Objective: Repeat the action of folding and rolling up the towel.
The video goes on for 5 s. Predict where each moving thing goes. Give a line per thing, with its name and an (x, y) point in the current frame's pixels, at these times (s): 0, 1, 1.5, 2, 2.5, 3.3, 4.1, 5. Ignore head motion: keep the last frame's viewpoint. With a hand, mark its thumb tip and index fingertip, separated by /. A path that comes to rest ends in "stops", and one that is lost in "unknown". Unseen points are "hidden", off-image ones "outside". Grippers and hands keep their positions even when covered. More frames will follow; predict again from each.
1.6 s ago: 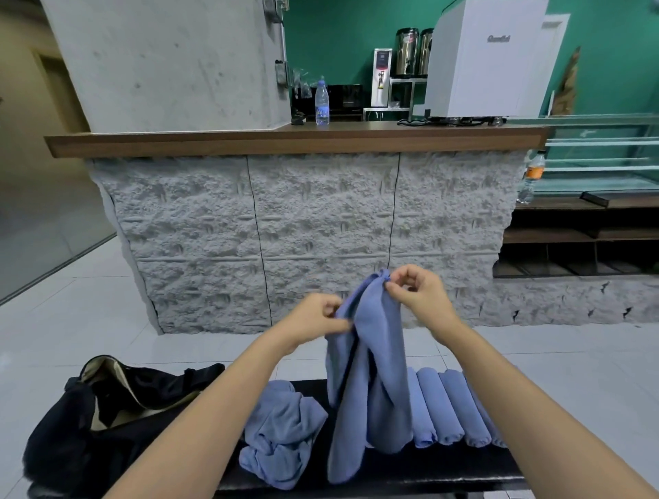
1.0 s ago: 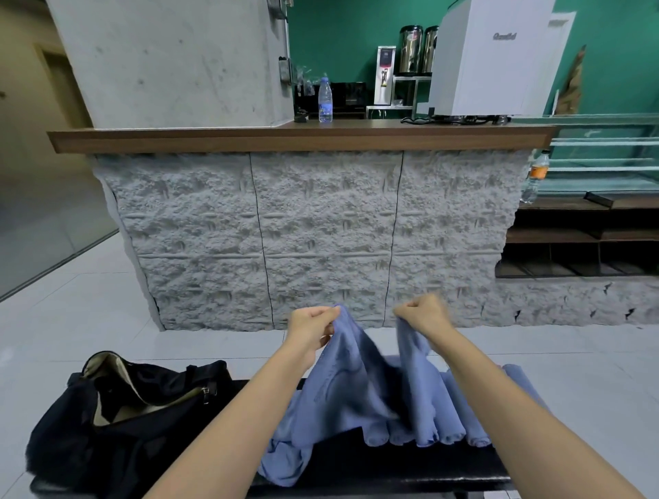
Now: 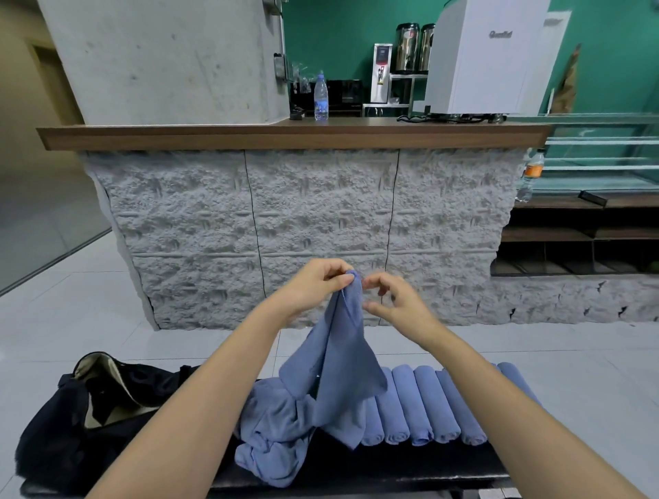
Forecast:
blue towel: (338, 360) (345, 365) (320, 366) (315, 350) (334, 339) (335, 353) (316, 349) (326, 334)
left hand: (349, 278)/(354, 283) (355, 289)/(357, 282) (276, 262)/(281, 256) (237, 281)/(243, 275) (241, 294)/(245, 292) (335, 296)/(338, 294) (283, 289)/(286, 285) (293, 308)/(296, 301)
right hand: (364, 304)/(359, 290) (354, 279)/(361, 284) (372, 373)/(379, 373) (408, 337)/(412, 343) (423, 307)/(431, 298) (344, 295)/(345, 301) (360, 299)/(368, 307) (368, 305)/(365, 302)

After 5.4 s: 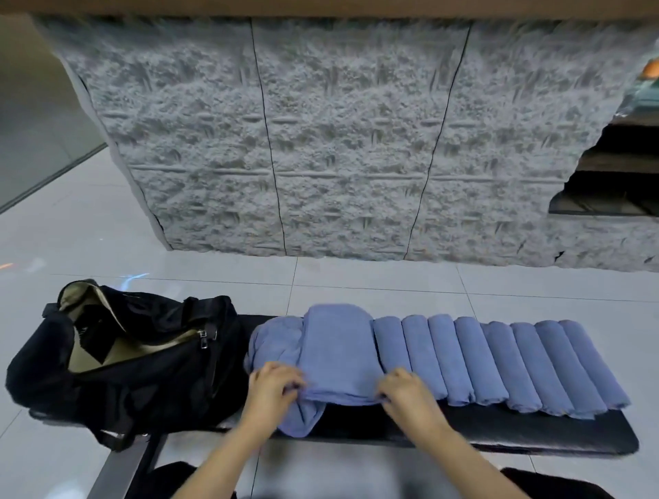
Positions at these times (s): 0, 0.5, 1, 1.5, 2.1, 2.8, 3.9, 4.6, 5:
blue towel: (339, 354) (338, 368) (337, 367) (335, 363) (339, 358) (325, 369) (325, 375) stops
blue towel: (278, 355) (278, 368) (265, 314) (425, 303) (440, 356) stops
left hand: (292, 403)/(307, 385) (292, 396)/(289, 348) (244, 321)/(251, 290) (410, 354)/(419, 302) (351, 424)/(341, 386) (291, 447)/(303, 428) (294, 402)/(295, 396) (291, 426)/(296, 413) (291, 419)/(304, 405)
right hand: (395, 419)/(386, 409) (382, 452)/(371, 431) (380, 452)/(366, 426) (440, 298)/(435, 290) (370, 421)/(361, 397) (369, 431)/(364, 425) (363, 408)/(365, 408) (371, 433)/(363, 412) (385, 441)/(367, 420)

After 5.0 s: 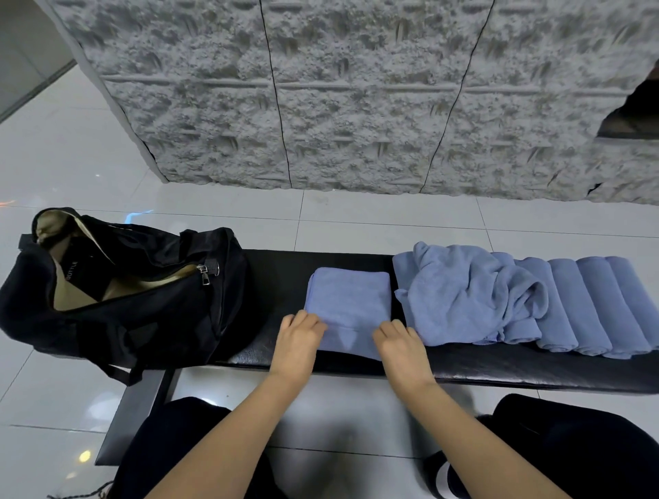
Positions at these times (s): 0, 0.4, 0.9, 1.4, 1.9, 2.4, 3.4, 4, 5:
blue towel: (348, 313) (347, 312) (345, 322) (343, 321) (341, 320) (360, 284) (389, 290) (396, 325) (396, 325)
blue towel: (472, 294) (472, 294) (472, 294) (472, 294) (472, 294) (472, 294) (471, 294) (525, 286) (435, 239)
left hand: (305, 356)/(319, 342) (305, 370)/(319, 339) (317, 323)/(325, 310) (324, 370)/(331, 335) (329, 318)/(327, 314) (343, 322)/(361, 277) (399, 292)/(390, 269) (508, 218)/(522, 213) (295, 96)/(295, 88)
right hand: (405, 378)/(387, 359) (394, 372)/(381, 349) (395, 362)/(379, 344) (383, 362)/(370, 335) (368, 352)/(356, 320) (379, 294)/(366, 263) (446, 283)/(463, 267) (512, 239)/(503, 211) (580, 254)/(616, 257)

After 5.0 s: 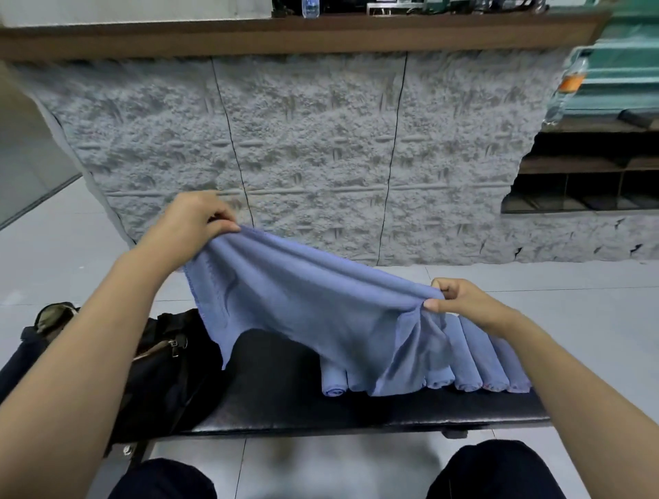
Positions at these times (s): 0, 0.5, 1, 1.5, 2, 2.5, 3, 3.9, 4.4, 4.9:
blue towel: (319, 303) (333, 328) (326, 315) (321, 311) (330, 351) (316, 328) (333, 366) (312, 336) (287, 324) (310, 331)
left hand: (232, 226)/(232, 222) (330, 272)/(334, 261) (272, 233)/(284, 238) (236, 242)/(243, 249) (313, 263)/(313, 254) (303, 259)/(302, 253) (327, 267)/(314, 261) (303, 227)/(302, 208) (216, 206)/(215, 188) (201, 268)/(214, 259)
right hand: (421, 306)/(442, 306) (335, 268)/(330, 268) (406, 273)/(400, 267) (415, 264)/(416, 256) (327, 270)/(318, 268) (348, 260)/(351, 260) (326, 261)/(328, 263) (325, 308)/(341, 295) (358, 389)/(390, 377) (415, 294)/(424, 297)

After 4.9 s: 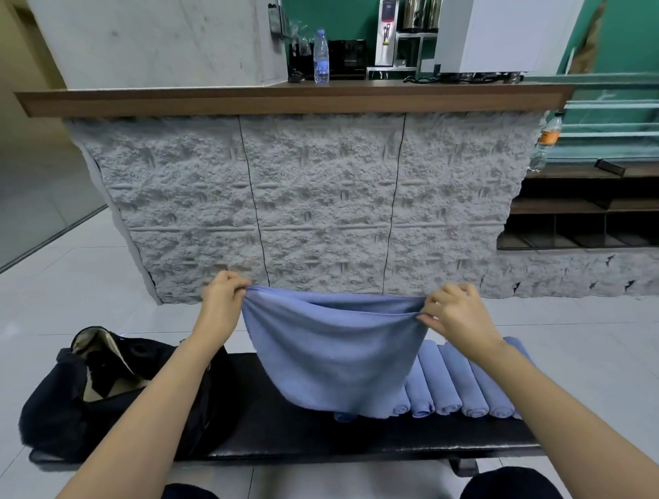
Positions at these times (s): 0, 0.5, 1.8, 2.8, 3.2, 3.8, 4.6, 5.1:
blue towel: (332, 348) (329, 309) (330, 336) (321, 343) (327, 327) (294, 393) (286, 382) (287, 388)
left hand: (236, 292)/(246, 285) (233, 257)/(242, 253) (335, 269)/(346, 272) (300, 282)/(308, 276) (280, 263)/(284, 257) (247, 314)/(247, 321) (240, 442)/(245, 433) (250, 439)/(253, 429)
right hand: (422, 315)/(431, 318) (431, 278)/(438, 274) (340, 278)/(342, 284) (351, 365)/(373, 353) (378, 277)/(388, 289) (341, 317)/(332, 305) (342, 435)/(330, 426) (331, 444)/(322, 436)

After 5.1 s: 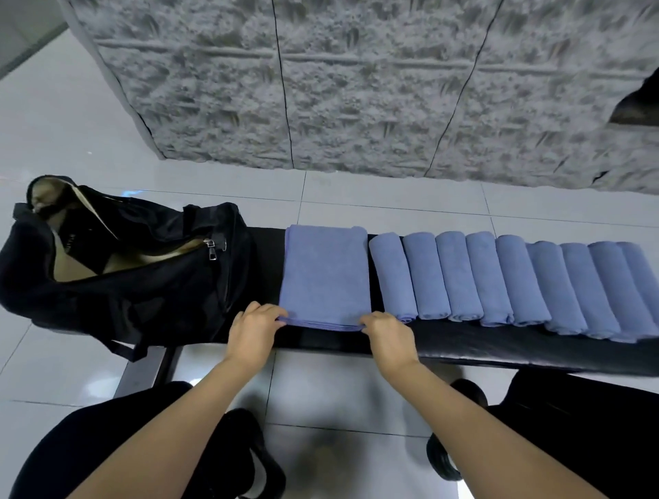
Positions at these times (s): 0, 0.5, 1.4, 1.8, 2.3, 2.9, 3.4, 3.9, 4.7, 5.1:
blue towel: (325, 278) (322, 280) (321, 280) (318, 276) (319, 278) (320, 279) (320, 281) (319, 287) (321, 300) (323, 295)
left hand: (281, 328)/(284, 319) (276, 322)/(278, 313) (281, 316)/(285, 312) (273, 335)/(284, 324) (268, 339)/(280, 328) (273, 335)/(290, 317) (276, 334)/(293, 306) (288, 330)/(297, 315) (312, 315)/(313, 314) (315, 311)/(316, 303)
right hand: (377, 345)/(368, 335) (378, 354)/(363, 331) (373, 326)/(369, 328) (384, 352)/(364, 336) (376, 345)/(361, 331) (381, 338)/(360, 324) (380, 348)/(356, 324) (375, 344)/(352, 317) (374, 360)/(351, 330) (336, 343)/(334, 310)

